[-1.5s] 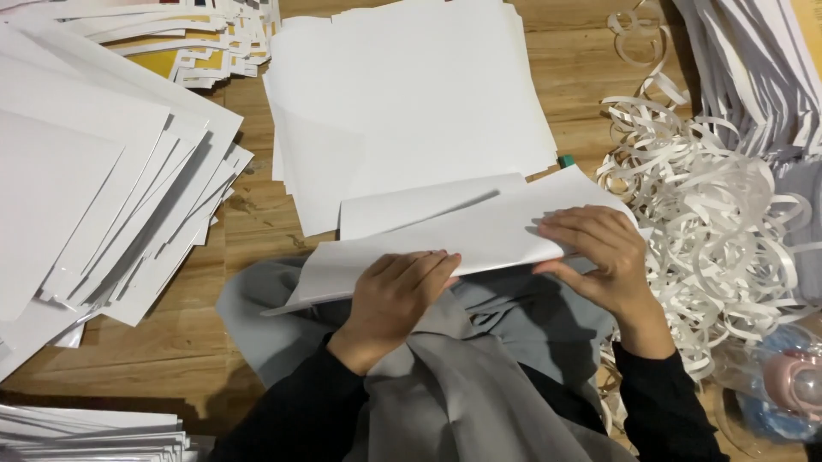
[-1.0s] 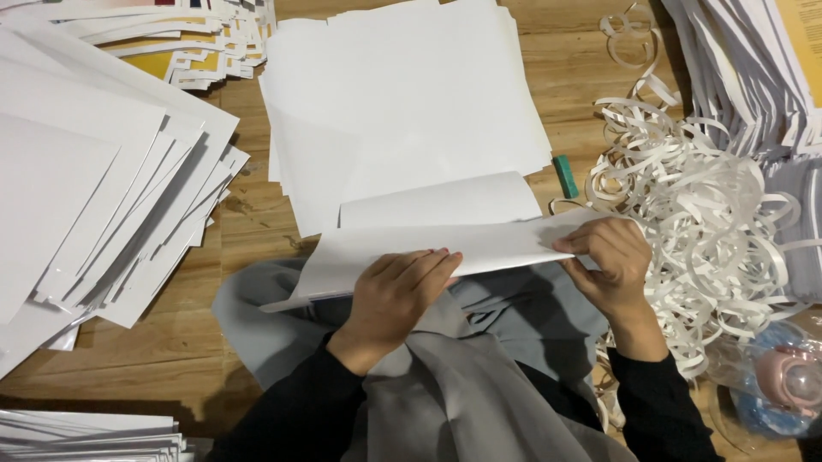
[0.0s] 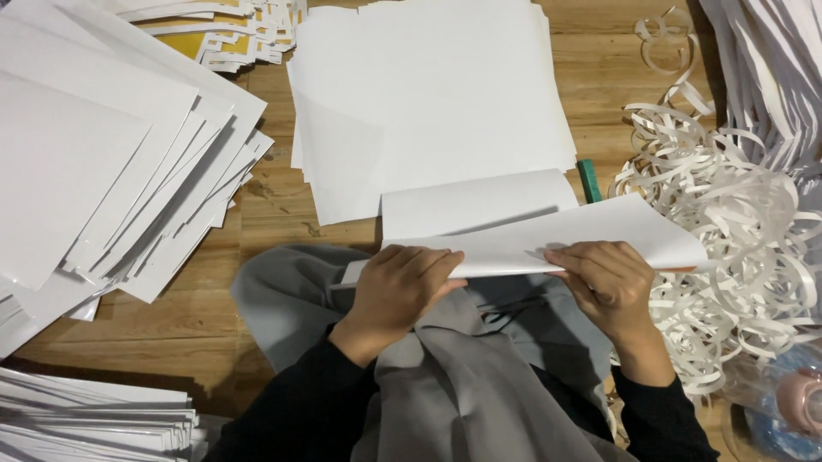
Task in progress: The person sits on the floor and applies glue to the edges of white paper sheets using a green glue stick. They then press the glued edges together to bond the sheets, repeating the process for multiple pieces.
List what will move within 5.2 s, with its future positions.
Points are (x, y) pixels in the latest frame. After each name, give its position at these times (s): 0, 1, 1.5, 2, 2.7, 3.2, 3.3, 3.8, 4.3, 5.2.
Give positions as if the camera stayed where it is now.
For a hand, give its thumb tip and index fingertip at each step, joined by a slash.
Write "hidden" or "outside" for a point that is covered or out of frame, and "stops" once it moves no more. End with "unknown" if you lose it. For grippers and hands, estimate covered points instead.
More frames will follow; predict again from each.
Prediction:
large white folded paper sheet: (501, 235) (505, 227) (458, 234) (418, 234) (433, 52) (429, 111) (429, 112) stops
left hand: (459, 283)/(460, 255) (452, 287)/(453, 274) (383, 269)/(382, 263) (349, 281)/(353, 267) (273, 56)/(287, 69) (391, 221)/(411, 189) (413, 211)/(415, 187) (424, 185)/(425, 159) stops
right hand: (550, 263)/(549, 257) (493, 279)/(493, 274) (523, 260)/(523, 255) (544, 273)/(545, 255) (758, 3)/outside (515, 150)/(506, 138) (511, 159)/(507, 138) (465, 173)/(479, 137) (470, 174)/(498, 144) (417, 232)/(429, 188)

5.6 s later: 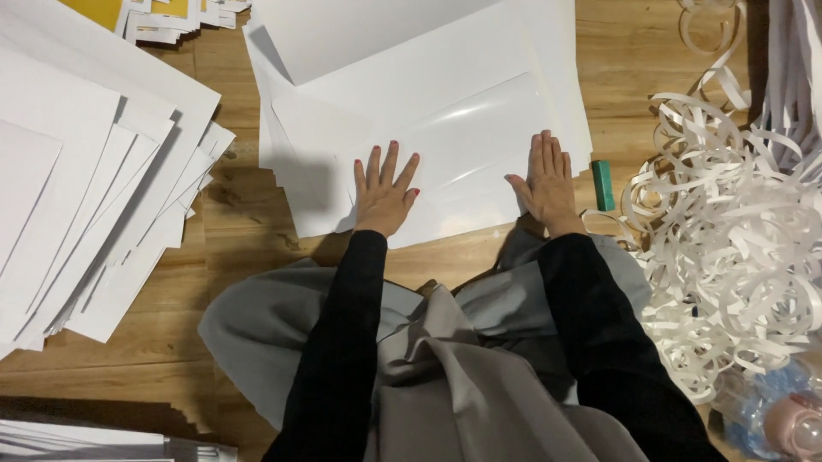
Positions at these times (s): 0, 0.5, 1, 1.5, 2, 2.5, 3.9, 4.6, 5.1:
green glue stick: (602, 185) (602, 185) (602, 185) (602, 185) (575, 172) (454, 187) (549, 124) (460, 220) (387, 299)
left hand: (416, 186)/(417, 156) (396, 174)/(416, 156) (381, 169)/(404, 158) (398, 190)/(405, 158) (398, 196)/(405, 161) (393, 181)/(406, 155) (388, 187)/(401, 155) (381, 180)/(401, 159) (343, 202)/(329, 170)
right hand: (508, 173)/(536, 139) (377, 255)/(392, 202) (363, 274)/(357, 227) (550, 181)/(582, 158) (567, 187)/(587, 167) (464, 205)/(455, 171) (550, 140)/(554, 112) (380, 243)/(371, 232) (390, 302)/(375, 284)

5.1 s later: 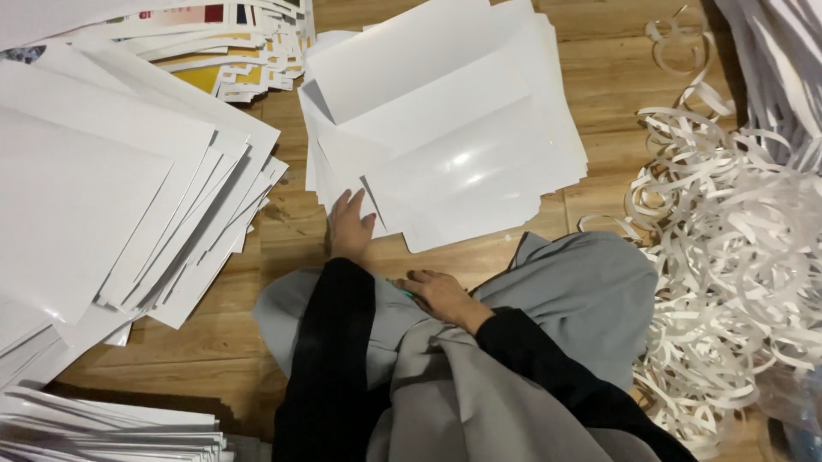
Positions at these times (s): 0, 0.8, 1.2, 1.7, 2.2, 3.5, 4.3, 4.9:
green glue stick: (410, 295) (603, 208) stops
left hand: (371, 215)/(360, 191) (385, 226)/(366, 208) (385, 215)/(384, 208) (407, 239)/(409, 229) (417, 237)/(414, 240) (414, 244)/(413, 243) (413, 240)/(409, 242) (371, 237)/(386, 239)
right hand: (413, 299)/(399, 283) (567, 222)/(570, 206) (567, 225)/(566, 214) (456, 246)/(447, 240) (437, 257)/(435, 249) (415, 266)/(418, 261) (424, 255)/(422, 254) outside

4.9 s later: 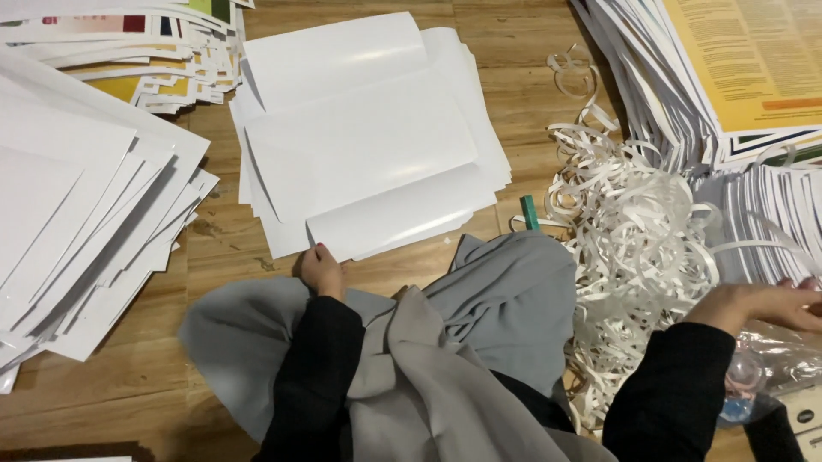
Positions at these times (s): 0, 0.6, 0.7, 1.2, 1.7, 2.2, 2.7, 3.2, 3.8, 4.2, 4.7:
large white folded paper sheet: (362, 141) (364, 140) (370, 146) (381, 156) (370, 166) (378, 157) (360, 173) (348, 150) (360, 171) (357, 170) (365, 164)
left hand: (316, 247)/(332, 249) (335, 233)/(331, 235) (369, 238)/(358, 231) (373, 209)/(358, 202) (281, 190)/(261, 174) (294, 188)/(279, 163) (288, 199)/(284, 183) (248, 98)/(270, 138) (292, 187)/(297, 179) (304, 171)/(294, 163) (313, 155)/(305, 133)
right hand: outside (481, 203)/(481, 196) (483, 210)/(484, 205) (426, 251)/(426, 243) (483, 203)/(500, 205) (470, 186)/(477, 196) (435, 174)/(427, 164) (379, 143)/(396, 122) (366, 157)/(362, 131) (358, 166)/(356, 140) (360, 165)/(350, 144)

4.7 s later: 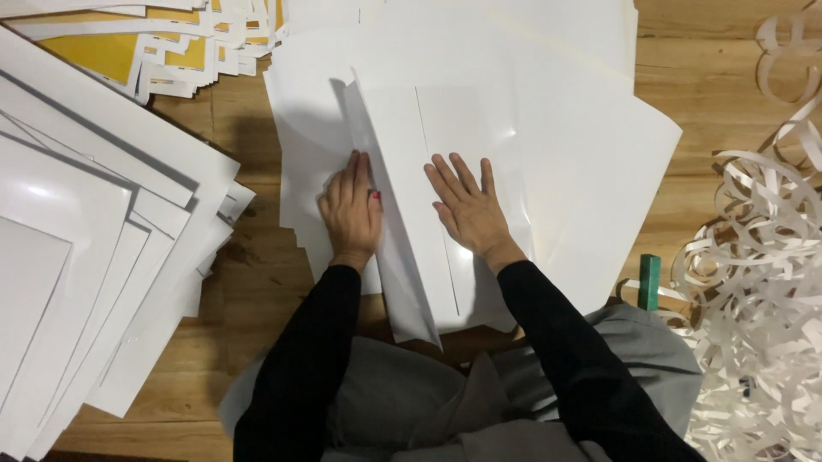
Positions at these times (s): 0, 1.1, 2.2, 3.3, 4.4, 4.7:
large white folded paper sheet: (443, 208) (437, 198) (441, 187) (442, 195) (452, 148) (453, 137)
left hand: (375, 194)/(366, 157) (414, 180)/(385, 140) (409, 176)/(400, 138) (413, 236)/(386, 193) (443, 297)/(441, 259) (466, 244)/(446, 235)
right hand: (435, 203)/(425, 168) (439, 203)/(429, 170) (415, 265)/(417, 221) (457, 370)/(440, 342) (449, 317)/(457, 264) (487, 261)/(511, 219)

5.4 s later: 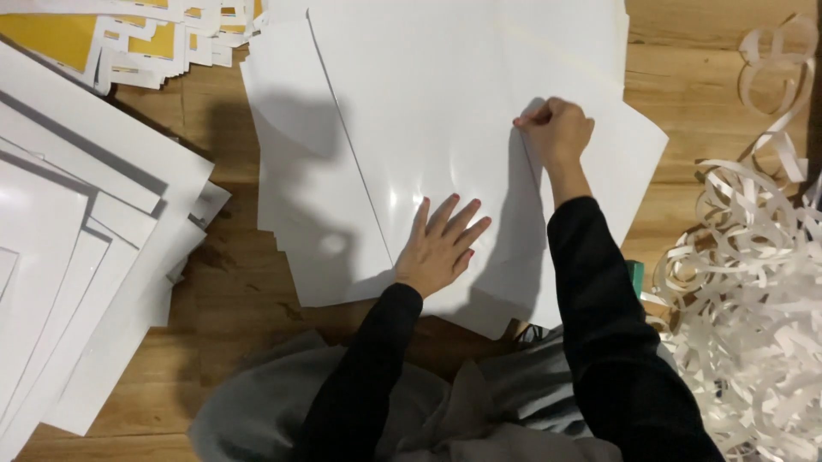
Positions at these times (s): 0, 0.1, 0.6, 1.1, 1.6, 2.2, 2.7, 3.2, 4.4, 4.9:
thin white tape backing strip: hidden hidden hidden hidden hidden (483, 277) (486, 277) (485, 279) (516, 261) (556, 227)
left hand: (472, 252)/(491, 220) (471, 254)/(486, 215) (472, 250)/(488, 214) (472, 254)/(490, 221) (392, 279)/(407, 254) (377, 292)/(402, 259) (384, 290)/(402, 262) (385, 291)/(403, 262) (386, 296)/(403, 265) (434, 309)/(411, 267)
right hand: (518, 124)/(534, 122) (505, 94)/(523, 95) (491, 11)/(494, 11) (545, 221)/(557, 222) (470, 293)/(468, 291) (420, 294)/(413, 287) (420, 292)/(413, 288) (419, 296)/(416, 290) (543, 255)/(546, 252) (543, 225)/(550, 225)

